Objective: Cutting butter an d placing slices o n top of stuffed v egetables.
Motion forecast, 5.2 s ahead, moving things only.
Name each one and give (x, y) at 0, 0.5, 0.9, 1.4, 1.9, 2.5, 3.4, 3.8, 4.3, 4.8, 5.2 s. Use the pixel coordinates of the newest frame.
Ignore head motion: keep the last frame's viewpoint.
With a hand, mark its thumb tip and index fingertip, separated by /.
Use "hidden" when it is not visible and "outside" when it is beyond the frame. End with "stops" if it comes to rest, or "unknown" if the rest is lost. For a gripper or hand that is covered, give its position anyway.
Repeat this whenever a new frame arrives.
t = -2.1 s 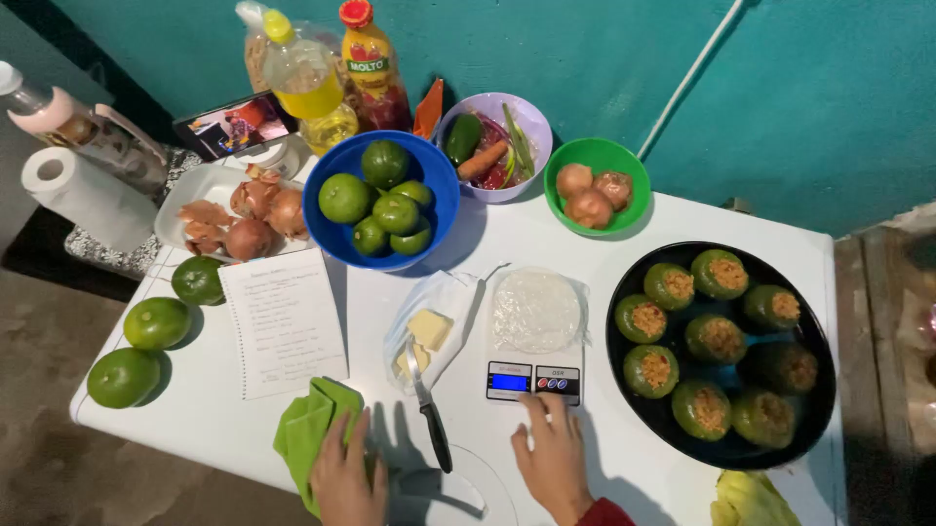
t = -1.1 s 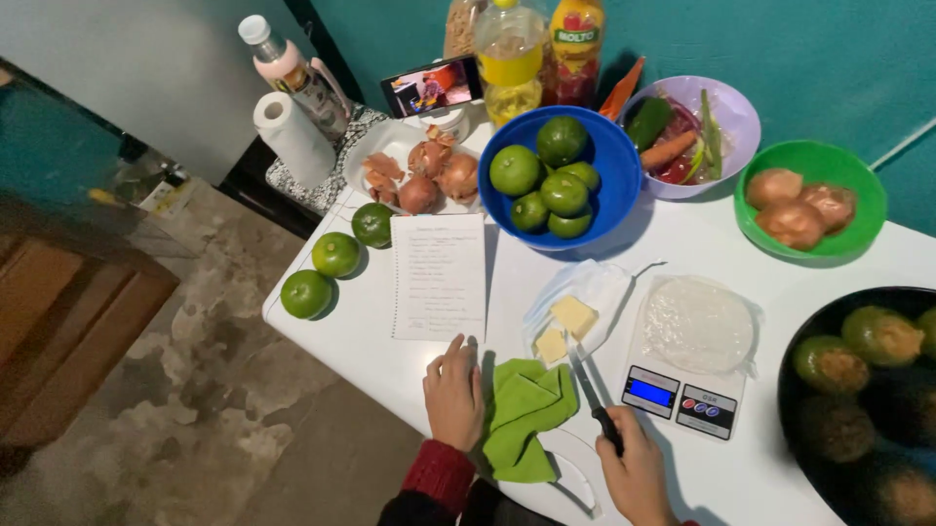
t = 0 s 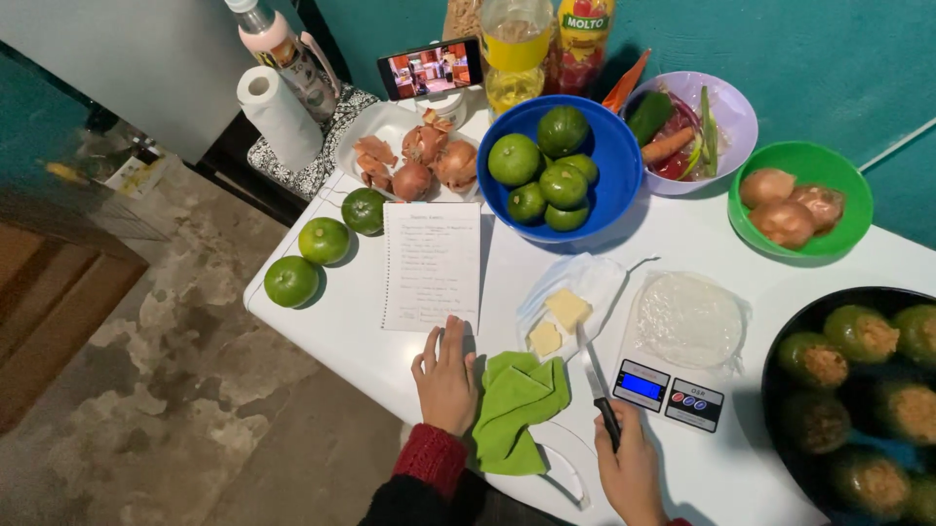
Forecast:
black-handled knife: (600, 392) (596, 378) (584, 381) (568, 384) (577, 381) (596, 419) (606, 379) (612, 378) (577, 405) (606, 424) (579, 395)
green cloth: (518, 409) (543, 408) (527, 399) (557, 423) stops
small butter piece: (544, 339) (544, 339) (544, 339) (544, 339) (544, 339) (547, 346) (551, 358) (557, 365) (559, 352) stops
left hand: (469, 352)/(458, 323) (534, 406)/(542, 383) (534, 427)/(556, 415) (537, 390)/(537, 372) (530, 380)/(539, 360) (532, 362)/(548, 335) (548, 359)/(548, 337) (554, 364)/(556, 350) (546, 368)/(546, 338) (549, 371)/(550, 340) (558, 369)/(543, 339)
right hand: (601, 425)/(611, 406) (602, 420)/(601, 385) (592, 422)/(587, 382) (585, 421)/(573, 388) (592, 418)/(588, 388) (603, 447)/(602, 415) (620, 418)/(621, 396) (613, 411)/(614, 393) (586, 439)/(583, 399) (615, 459)/(611, 421) (591, 438)/(585, 396)

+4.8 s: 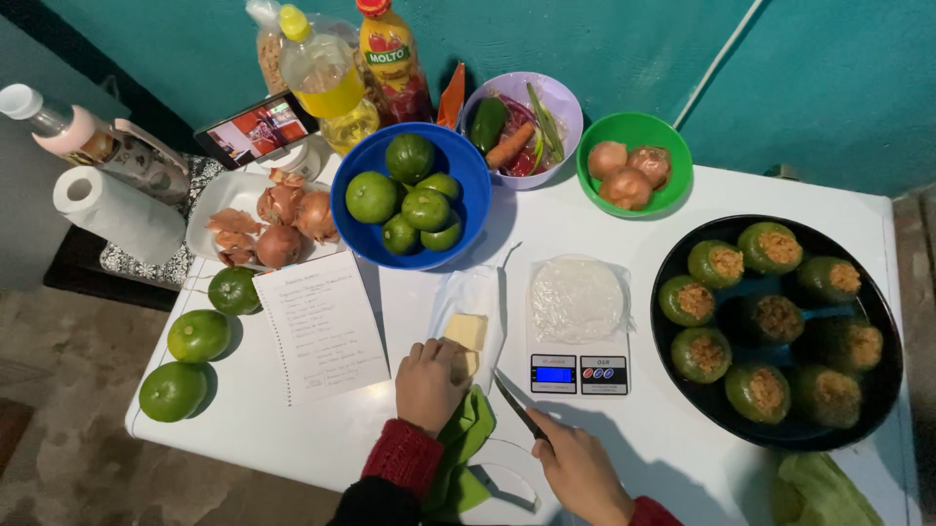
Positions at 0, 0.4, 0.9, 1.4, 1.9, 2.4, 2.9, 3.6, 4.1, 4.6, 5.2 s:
black-handled knife: (524, 415) (493, 396) (476, 388) (474, 383) (475, 383) (475, 382) (474, 382) (472, 379) (481, 381) (476, 380) (492, 383)
butter slice: hidden hidden hidden hidden hidden hidden hidden hidden (441, 365) (425, 360) (593, 303)
left hand: (465, 381)/(457, 351) (470, 377)/(446, 354) (463, 379)/(439, 351) (463, 379)/(439, 351) (465, 377)/(439, 348) (466, 379)/(439, 352) (465, 380)/(439, 351) (464, 376)/(440, 352) (452, 376)/(434, 352) (431, 378)/(412, 349) (502, 410)/(482, 359)
right hand: (543, 444)/(532, 408) (516, 432)/(501, 394) (502, 429)/(483, 386) (505, 429)/(479, 380) (505, 432)/(480, 382) (507, 431)/(481, 381) (505, 429)/(479, 380) (507, 416)/(478, 375) (513, 403)/(487, 373) (507, 407)/(490, 380) (597, 306)/(603, 297)

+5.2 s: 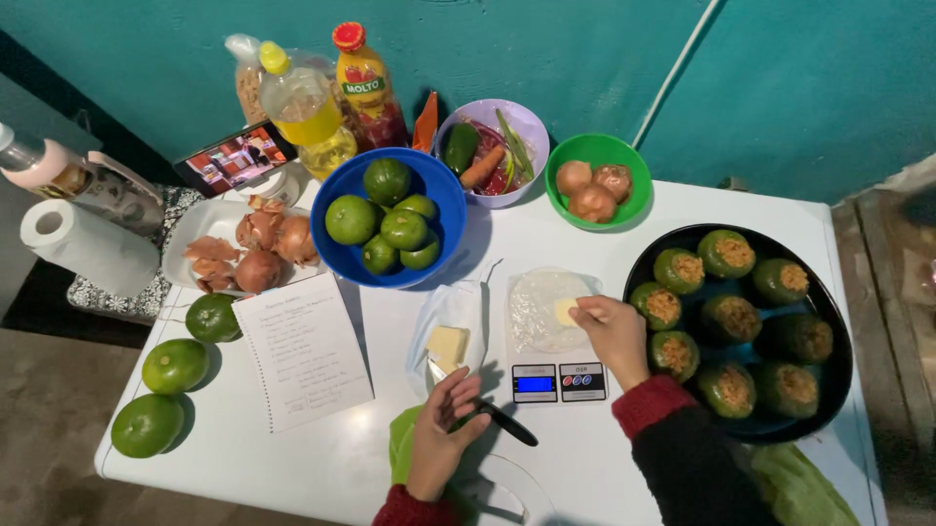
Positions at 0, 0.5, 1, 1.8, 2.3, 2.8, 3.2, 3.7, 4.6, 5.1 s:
black-handled knife: (480, 403) (480, 403) (480, 403) (480, 403) (480, 403) (480, 403) (480, 403) (480, 403) (471, 395) (504, 421)
butter slice: (567, 311) (556, 309) (556, 309) (558, 318) (583, 300) (692, 291) (735, 317) stops
left hand: (487, 419)/(464, 371) (457, 422)/(448, 392) (445, 414)/(438, 389) (529, 368)/(541, 341) (536, 361)/(538, 335) (540, 354)/(535, 327) (544, 384)/(535, 356) (532, 408)/(525, 384) (429, 394)/(431, 370) (434, 383)/(429, 357)
right hand: (571, 313)/(577, 305) (600, 280)/(606, 265) (653, 311)/(653, 303) (548, 325)/(561, 311) (594, 300)/(594, 291) (705, 295)/(707, 282) (747, 313)/(749, 305) (750, 320)/(749, 309) (490, 415)/(488, 393) (515, 436)/(515, 419)

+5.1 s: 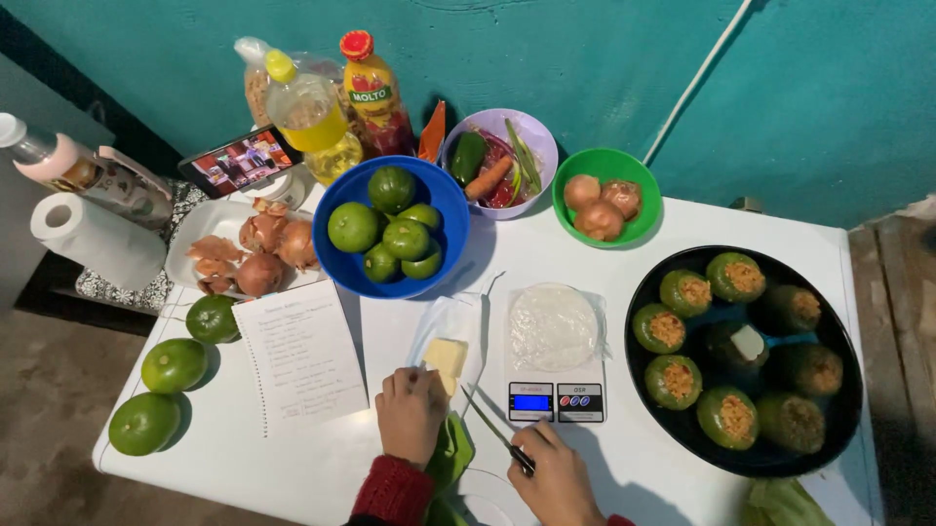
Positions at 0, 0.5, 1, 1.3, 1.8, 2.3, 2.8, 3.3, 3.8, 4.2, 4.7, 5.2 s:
black-handled knife: (505, 441) (512, 434) (479, 410) (467, 412) (469, 411) (463, 402) (455, 410) stops
butter slice: hidden hidden hidden hidden hidden (410, 385) (510, 436) (728, 434) (796, 416) (809, 419) stops
left hand: (435, 399)/(432, 373) (436, 396)/(423, 372) (429, 389)/(425, 376) (437, 391)/(438, 372) (437, 395)/(441, 378) (410, 392)/(409, 370) (513, 444)/(501, 405) (575, 468)/(560, 424) (566, 483)/(554, 452) (575, 488)/(563, 459) stops
right hand: (515, 460)/(516, 442) (518, 458)/(524, 439) (497, 457)/(488, 416) (491, 462)/(473, 418) (489, 448)/(482, 413) (485, 437)/(473, 410) (528, 440)/(525, 421) (748, 445)/(748, 429) (816, 421)/(821, 414) (826, 420)/(841, 411) (830, 420)/(837, 410) (862, 414)/(873, 407)

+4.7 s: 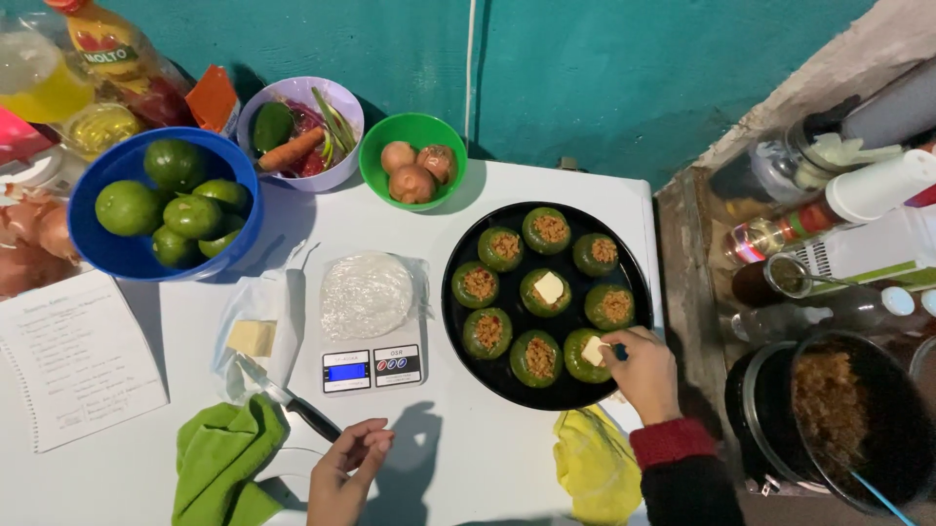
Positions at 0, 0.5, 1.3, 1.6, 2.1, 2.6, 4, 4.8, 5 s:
black-handled knife: (291, 400) (291, 400) (306, 394) (320, 397) (329, 370) (335, 349) (332, 349) (304, 369) (306, 372)
small butter piece: hidden hidden hidden (250, 372) (256, 339) hidden (258, 305) stops
left hand: (382, 445)/(381, 425) (380, 446)/(381, 428) (215, 413)/(213, 397) (218, 382)/(219, 371) (238, 341)/(244, 334) (249, 292)/(255, 283) (260, 358)/(210, 336) (241, 361)/(204, 335) (240, 363)/(207, 335)
right hand: (602, 349)/(607, 340) (613, 338)/(619, 330) (298, 435)/(298, 414) (298, 420)/(301, 406) (296, 382)/(293, 362) (307, 358)/(307, 334) (286, 371)/(289, 350) (265, 390)/(274, 374) (268, 387)/(277, 375)

